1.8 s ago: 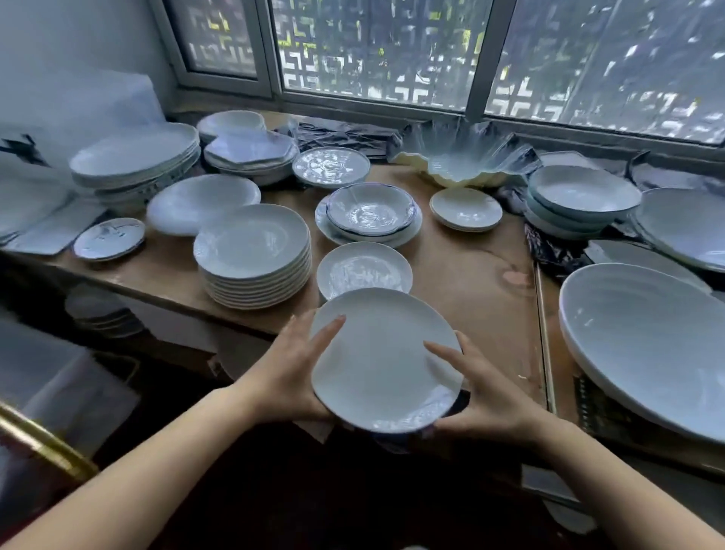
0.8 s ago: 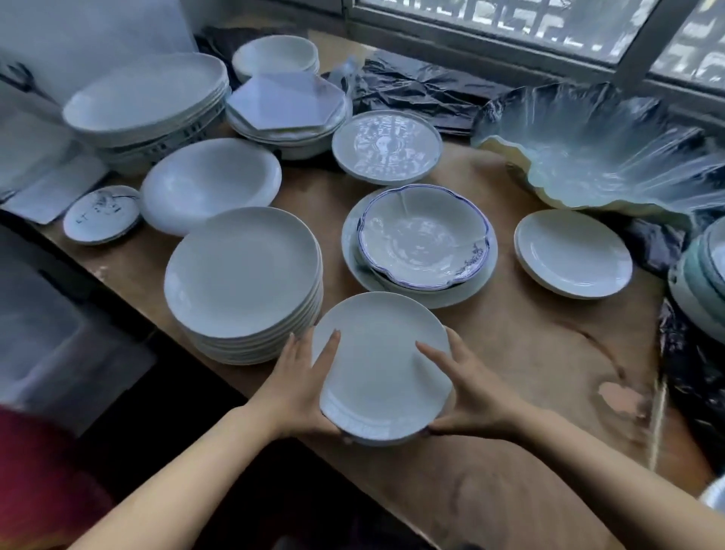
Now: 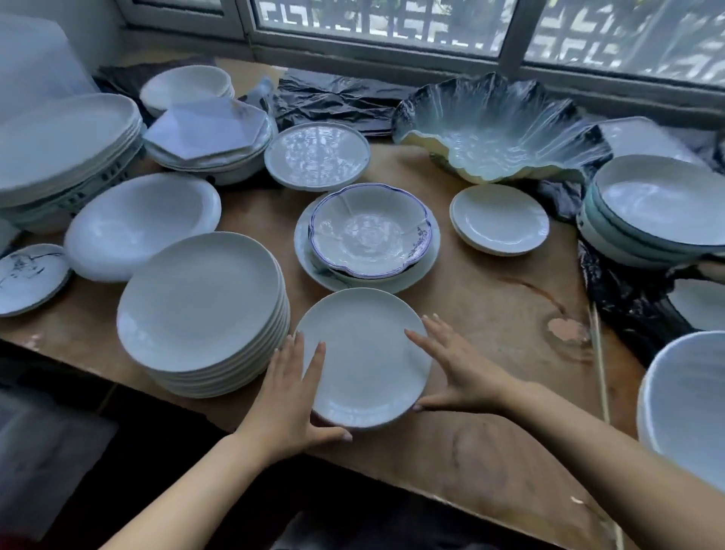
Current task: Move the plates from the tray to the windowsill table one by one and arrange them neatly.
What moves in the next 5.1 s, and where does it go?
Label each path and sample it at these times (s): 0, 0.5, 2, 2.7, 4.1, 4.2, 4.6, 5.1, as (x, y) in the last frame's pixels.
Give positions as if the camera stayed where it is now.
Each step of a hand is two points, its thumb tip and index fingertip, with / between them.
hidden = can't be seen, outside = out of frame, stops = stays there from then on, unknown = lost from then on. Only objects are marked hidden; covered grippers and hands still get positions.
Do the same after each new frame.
left hand: (354, 434)/(314, 335) (399, 523)/(424, 432) unknown
right hand: (406, 407)/(406, 323) outside/(509, 465) unknown

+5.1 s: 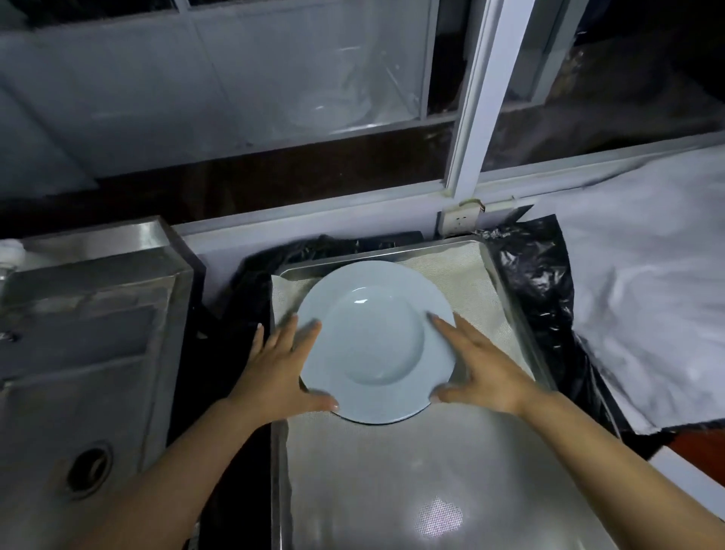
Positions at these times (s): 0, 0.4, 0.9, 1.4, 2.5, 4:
pale blue wide-rimmed plate: (375, 340) (374, 340) (380, 350) (267, 472) hidden hidden
left hand: (341, 410)/(314, 312) (335, 418)/(314, 312) (338, 429)/(310, 318) outside/(132, 462) unknown
right hand: (429, 398)/(431, 308) (431, 406)/(430, 303) (446, 416)/(436, 315) outside/(348, 425) unknown

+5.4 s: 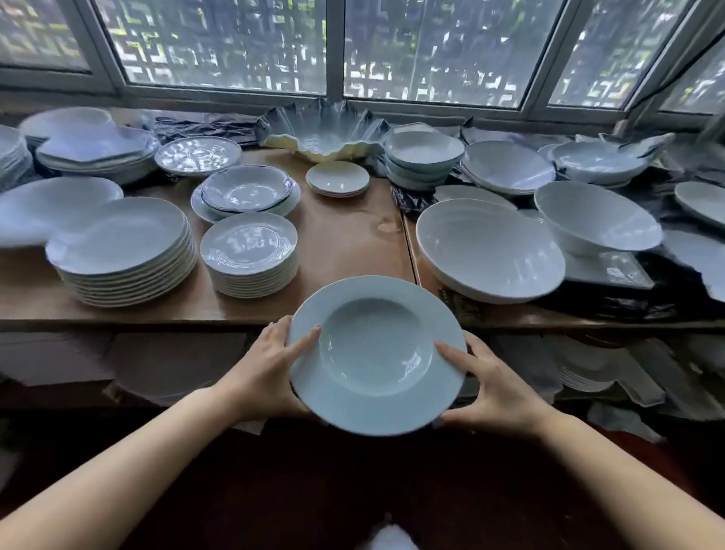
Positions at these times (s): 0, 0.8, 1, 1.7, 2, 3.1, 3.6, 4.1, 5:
pale blue wide-rimmed plate: (377, 354) (372, 284) (370, 281) (366, 274) (357, 249) (363, 220) (363, 220) hidden hidden
left hand: (327, 415)/(324, 323) (348, 328)/(334, 279) (343, 328)/(327, 279) (352, 319)/(317, 293) (350, 273)/(320, 252) (369, 220)/(375, 210) (541, 302)/(581, 271) unknown
right hand: (432, 423)/(429, 336) (405, 323)/(399, 281) (402, 318)/(397, 275) (395, 305)/(389, 277) (382, 277)/(395, 290) (387, 244)/(406, 225) (556, 350)/(623, 310) unknown

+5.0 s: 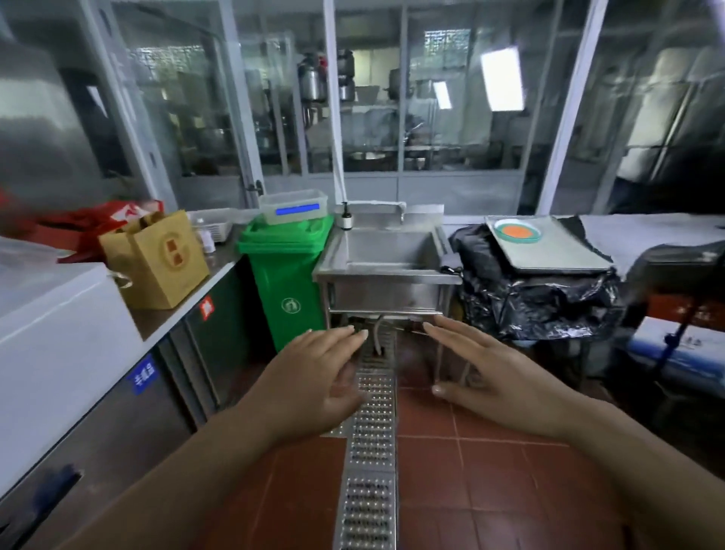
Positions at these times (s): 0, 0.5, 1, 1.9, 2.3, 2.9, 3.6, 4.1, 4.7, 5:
orange and teal ringed plate: (517, 231) (517, 231) (517, 231) (517, 231) (517, 231) (517, 230) (522, 220) (488, 217) (403, 242) (370, 269)
left hand: (378, 392)/(371, 318) (491, 271)/(486, 244) (510, 238)/(507, 224) (515, 215)/(511, 203) (513, 227)/(506, 216) (507, 242)/(500, 221) (513, 231)/(503, 214) (492, 230)/(470, 211) (426, 266)/(384, 239) (406, 296)/(349, 276)
right hand: (433, 390)/(421, 319) (544, 269)/(539, 239) (547, 247)/(549, 226) (547, 218)/(548, 208) (543, 228)/(542, 220) (535, 242)/(533, 230) (543, 234)/(539, 216) (514, 231)/(503, 211) (434, 255)/(405, 232) (401, 276)/(364, 252)

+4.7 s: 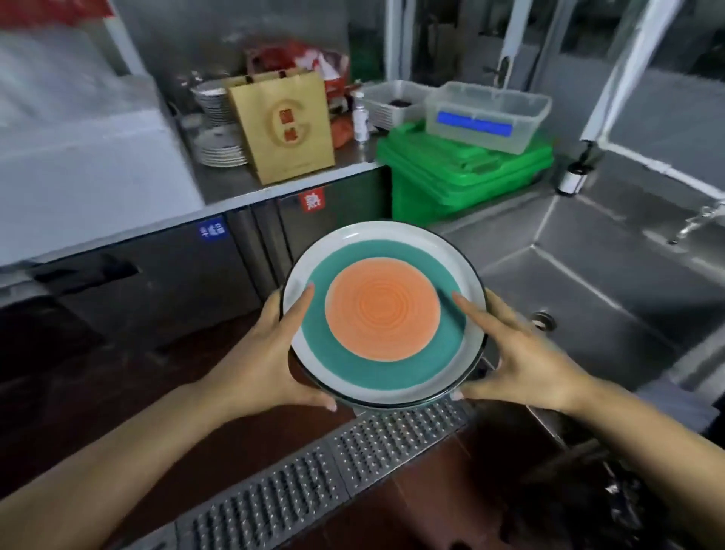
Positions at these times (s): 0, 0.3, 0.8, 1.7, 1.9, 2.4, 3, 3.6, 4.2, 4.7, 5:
orange and teal ringed plate: (383, 311) (166, 320) outside hidden hidden hidden hidden hidden hidden hidden hidden
left hand: (337, 415)/(310, 275) (139, 442)/(56, 310) outside unknown
right hand: (452, 401)/(451, 288) (266, 380)/(236, 275) outside unknown

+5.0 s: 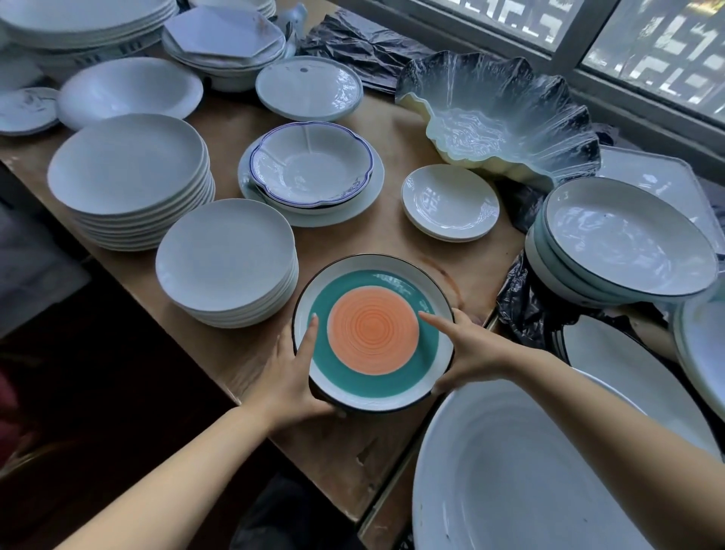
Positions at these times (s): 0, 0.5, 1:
left hand: (351, 411)/(312, 309) (344, 410)/(308, 308) (331, 362)/(303, 296)
right hand: (433, 394)/(418, 309) (421, 386)/(420, 307) (408, 338)/(433, 291)

